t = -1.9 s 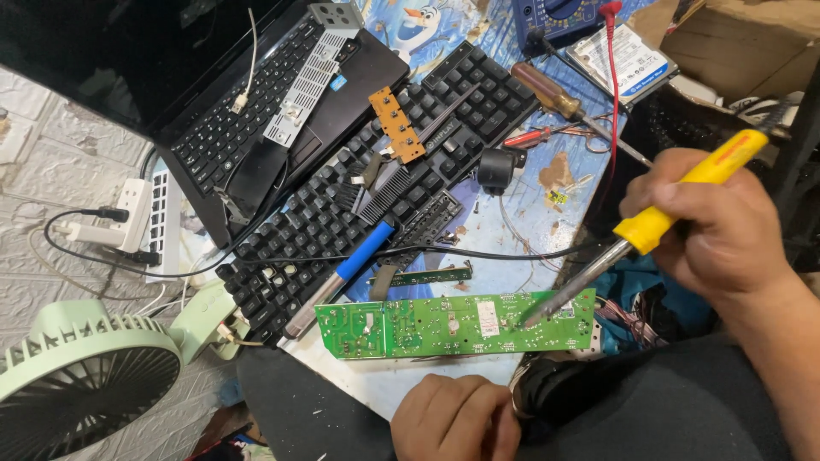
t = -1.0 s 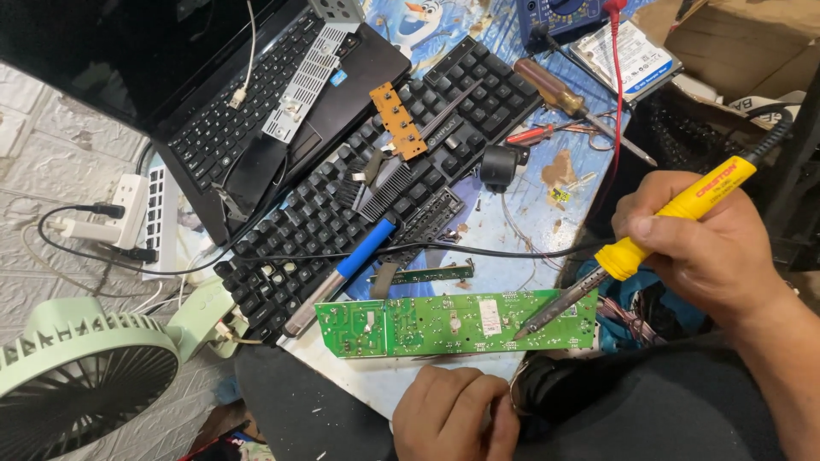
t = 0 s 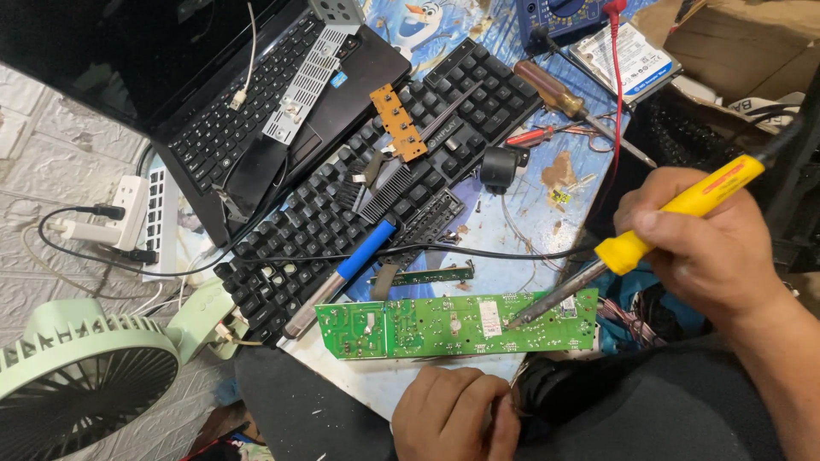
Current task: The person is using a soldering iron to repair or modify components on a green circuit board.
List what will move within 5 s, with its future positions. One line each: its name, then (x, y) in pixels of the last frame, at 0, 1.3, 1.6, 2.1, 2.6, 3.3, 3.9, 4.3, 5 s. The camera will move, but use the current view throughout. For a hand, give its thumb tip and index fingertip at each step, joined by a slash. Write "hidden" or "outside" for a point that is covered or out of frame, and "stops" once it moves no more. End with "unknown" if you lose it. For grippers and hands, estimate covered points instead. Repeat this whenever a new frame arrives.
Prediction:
yellow soldering iron: (635, 243) (656, 259) (651, 257) (650, 258) (654, 252) (647, 256) (659, 250) (652, 255) (652, 256)
left hand: (506, 389)/(506, 388) (504, 367)/(504, 371) (508, 366)/(504, 365) (510, 366)/(503, 365) (513, 373)/(508, 371) (508, 368)/(505, 363) (509, 371)/(509, 367) (509, 363)/(509, 360) (508, 369)/(510, 366)
right hand: (642, 222)/(645, 233) (659, 238)/(665, 251) (654, 235)/(661, 245) (653, 236)/(659, 246) (659, 231)/(663, 239) (649, 233)/(655, 244) (667, 228)/(673, 238) (655, 233)/(661, 243) (656, 235)/(658, 243)

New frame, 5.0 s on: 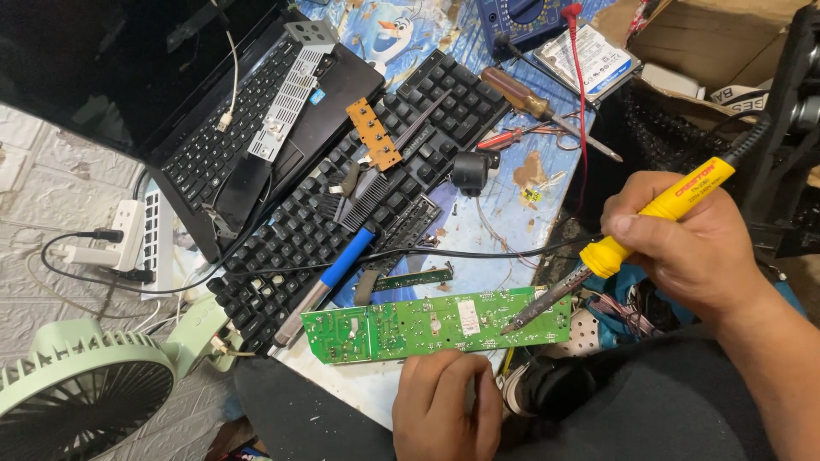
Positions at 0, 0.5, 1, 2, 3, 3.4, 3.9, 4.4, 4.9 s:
yellow soldering iron: (615, 247) (624, 242) (648, 258) (622, 255) (628, 252) (626, 252) stops
right hand: (616, 227)/(621, 235) (633, 215)/(638, 226) (659, 239)/(660, 243) (621, 233)/(635, 247) (628, 227)/(642, 242) (625, 230)/(639, 242) (622, 232)/(635, 244) (623, 231)/(633, 243) (613, 225)/(631, 239)

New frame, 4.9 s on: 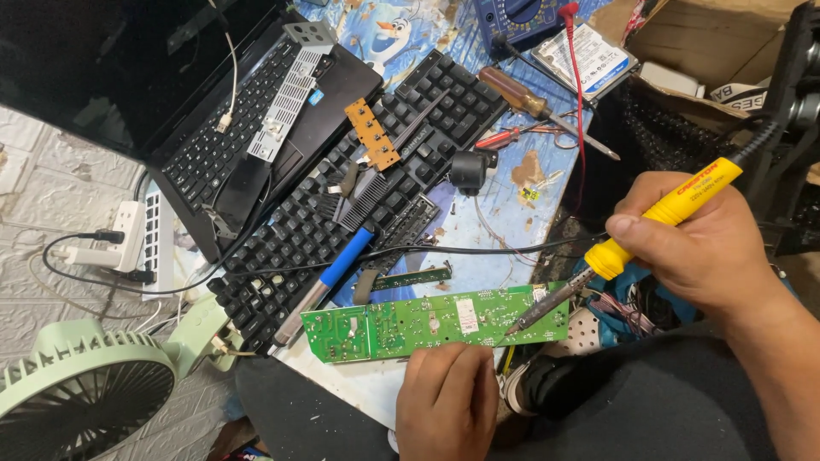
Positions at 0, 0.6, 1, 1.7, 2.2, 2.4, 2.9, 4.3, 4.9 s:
yellow soldering iron: (619, 250) (617, 249) (633, 239) (623, 253) (623, 253) (632, 248) (622, 252) (636, 257) (636, 256)
right hand: (612, 223)/(630, 237) (614, 223)/(628, 234) (638, 205)/(644, 222) (618, 230)/(630, 240) (618, 229)/(631, 240) (632, 219)/(643, 230) (619, 230)/(629, 238) (633, 234)/(645, 241) (632, 233)/(646, 247)

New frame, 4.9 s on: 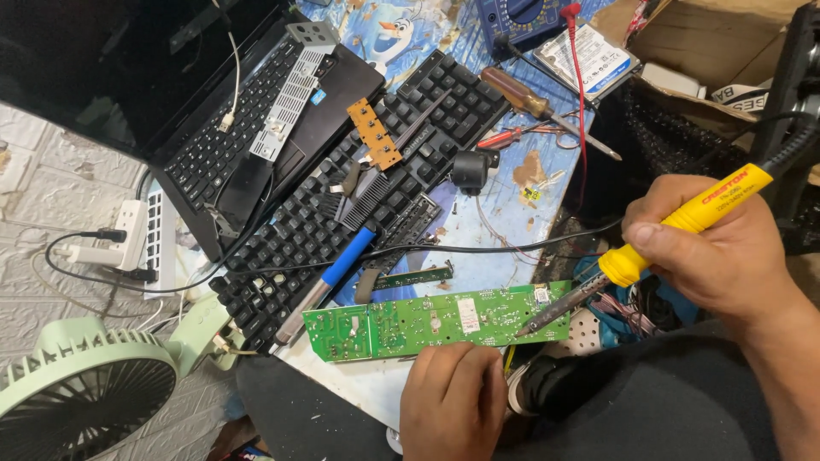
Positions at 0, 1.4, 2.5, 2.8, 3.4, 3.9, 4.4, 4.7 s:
yellow soldering iron: (637, 256) (636, 254) (636, 252) (637, 252) (642, 243) (653, 236) (642, 247) (642, 245)
left hand: (497, 357)/(495, 357) (490, 363)/(491, 364) (495, 357)/(493, 354) (495, 357)/(493, 354) (488, 360)/(485, 356) (471, 365)/(469, 344) (488, 361)/(485, 347) (482, 351)/(488, 346)
right hand: (633, 233)/(647, 247) (635, 231)/(651, 243) (633, 231)/(644, 243) (633, 230)/(644, 242) (643, 218)/(654, 231) (662, 205)/(667, 216) (642, 225)/(651, 236) (643, 220)/(649, 230)

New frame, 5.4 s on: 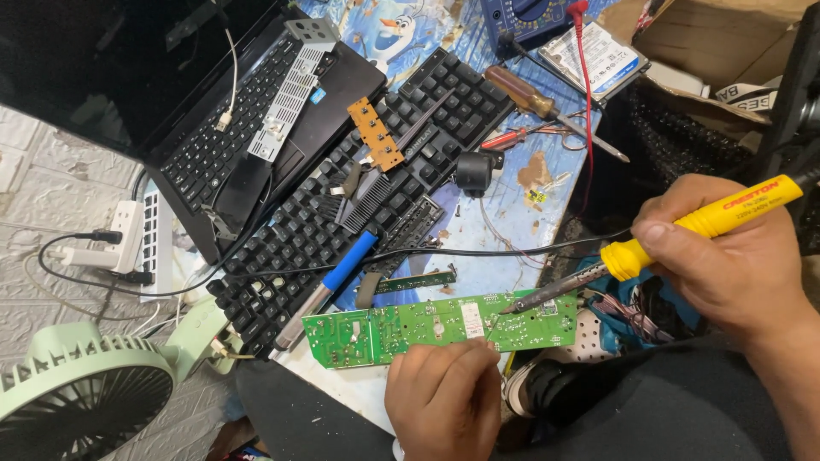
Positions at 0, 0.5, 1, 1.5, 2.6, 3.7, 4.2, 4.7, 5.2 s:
left hand: (486, 352)/(495, 355) (490, 351)/(496, 354) (490, 350)/(498, 353) (498, 353)/(499, 355) (489, 344)/(503, 351) (492, 356)/(505, 363) stops

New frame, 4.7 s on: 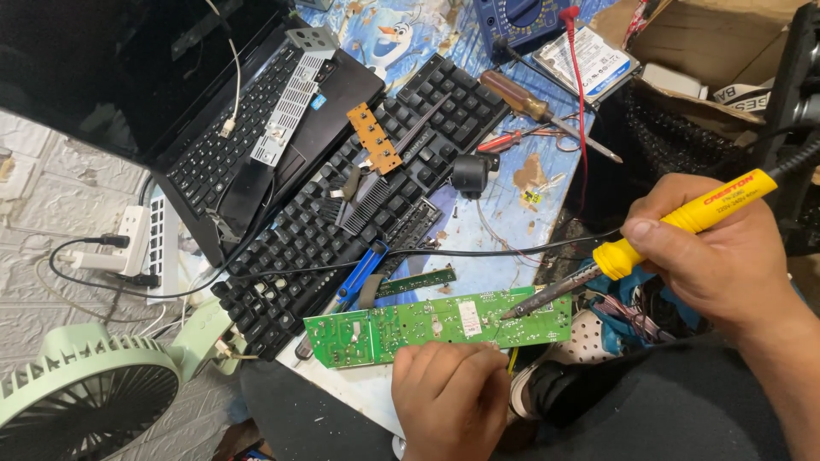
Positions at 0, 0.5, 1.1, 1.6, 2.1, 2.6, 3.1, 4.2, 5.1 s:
yellow soldering iron: (630, 250) (631, 251) (640, 247) (638, 249) (641, 245) (689, 238) (701, 239) (651, 229) (673, 221)
left hand: (494, 351)/(502, 363) (490, 354)/(500, 360) (505, 350)/(506, 364) (495, 349)/(503, 359) (494, 351)/(502, 363) (466, 367)/(472, 373) (459, 361)/(466, 349) (463, 327)/(468, 316) (481, 352)/(452, 293)
right hand: (628, 226)/(638, 236) (629, 227)/(639, 237) (638, 221)/(649, 230) (635, 224)/(646, 233) (641, 219)/(650, 228) (720, 212)/(716, 219) (723, 210)/(729, 222) (670, 202)/(664, 211) (693, 189)/(691, 204)

